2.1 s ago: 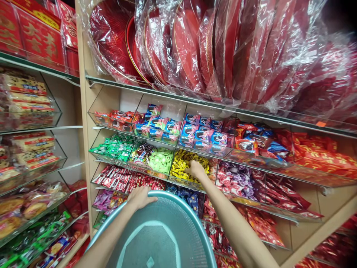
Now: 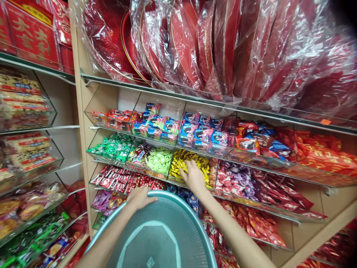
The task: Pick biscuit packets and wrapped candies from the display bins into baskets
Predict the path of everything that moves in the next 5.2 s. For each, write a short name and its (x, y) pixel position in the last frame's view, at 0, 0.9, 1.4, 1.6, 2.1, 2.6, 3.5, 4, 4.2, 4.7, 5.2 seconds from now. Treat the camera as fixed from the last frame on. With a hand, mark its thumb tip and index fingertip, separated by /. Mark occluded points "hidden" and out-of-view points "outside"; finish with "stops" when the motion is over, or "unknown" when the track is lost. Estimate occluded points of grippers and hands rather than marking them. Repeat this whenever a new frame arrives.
handful of yellow wrapped candies: hidden hidden hidden hidden (182, 160) (189, 157) hidden hidden hidden hidden hidden
right hand: (181, 169)/(184, 164) (176, 162)/(177, 159) (176, 164)/(177, 161) (176, 164)/(176, 162) (180, 160)/(179, 157) (187, 156)/(187, 156) unknown

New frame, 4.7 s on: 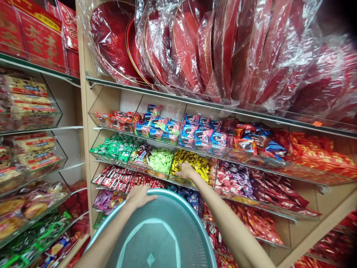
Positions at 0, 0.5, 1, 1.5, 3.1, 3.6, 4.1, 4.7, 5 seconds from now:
teal plastic basket: (153, 237) (151, 237) (152, 236) (151, 235) (155, 233) (157, 224) (161, 209) (160, 246) (166, 252)
left hand: (157, 196)/(149, 194) (157, 196)/(148, 195) (157, 196)/(148, 194) (156, 195)/(148, 193) (159, 193)/(153, 189) (159, 194)/(153, 192) (159, 198)/(154, 193) (166, 203)/(157, 199) (172, 206)/(161, 203)

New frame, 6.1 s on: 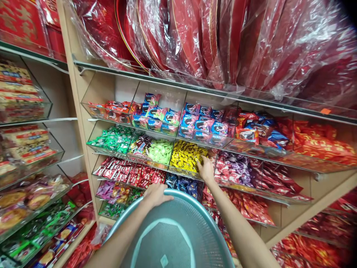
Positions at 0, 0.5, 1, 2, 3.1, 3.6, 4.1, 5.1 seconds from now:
teal plastic basket: (166, 237) (160, 234) (167, 244) (190, 252) (171, 223) (173, 222) (174, 224) (172, 227)
left hand: (175, 198)/(165, 194) (168, 194)/(161, 191) (175, 195)/(167, 191) (186, 206)/(176, 202) (173, 190)/(166, 187) (176, 188)/(168, 186) (175, 190)/(168, 187) (173, 188)/(164, 187)
right hand: (198, 161)/(201, 156) (201, 164)/(199, 158) (200, 163)/(200, 156) outside/(181, 249) (195, 160)/(194, 156) (195, 161)/(193, 157) (196, 161)/(195, 159) (196, 162)/(195, 159)

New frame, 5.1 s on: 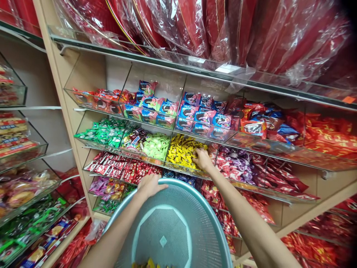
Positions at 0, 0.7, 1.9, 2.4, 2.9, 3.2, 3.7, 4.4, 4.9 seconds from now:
teal plastic basket: (167, 227) (165, 226) (164, 224) (163, 221) (162, 220) (164, 221) (163, 221) (163, 230) (165, 226)
handful of yellow wrapped candies: (195, 154) (200, 148) hidden hidden hidden hidden hidden hidden hidden
handful of yellow wrapped candies: hidden hidden hidden hidden hidden hidden (189, 150) (160, 225) hidden
right hand: (194, 158)/(193, 155) (196, 149)/(196, 146) unknown

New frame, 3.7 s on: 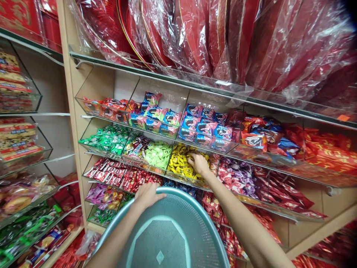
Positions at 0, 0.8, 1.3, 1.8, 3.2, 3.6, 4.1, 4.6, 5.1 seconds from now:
teal plastic basket: (162, 235) (162, 245) (165, 241) (163, 237) (161, 234) stops
handful of yellow wrapped candies: (190, 159) (160, 240) hidden hidden hidden hidden hidden hidden hidden
right hand: (189, 158)/(188, 155) (154, 247)/(149, 238) unknown

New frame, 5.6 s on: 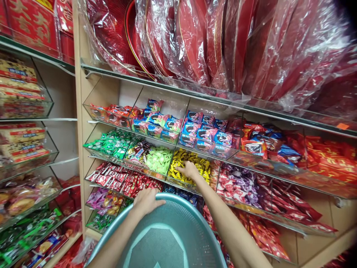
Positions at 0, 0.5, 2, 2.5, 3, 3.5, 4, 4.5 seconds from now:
teal plastic basket: (160, 241) (159, 239) (165, 263) (162, 246) (162, 243) stops
handful of yellow wrapped candies: hidden (187, 165) outside hidden hidden hidden hidden hidden
right hand: (175, 167)/(182, 168) (183, 164)/(185, 161) outside/(149, 263) unknown

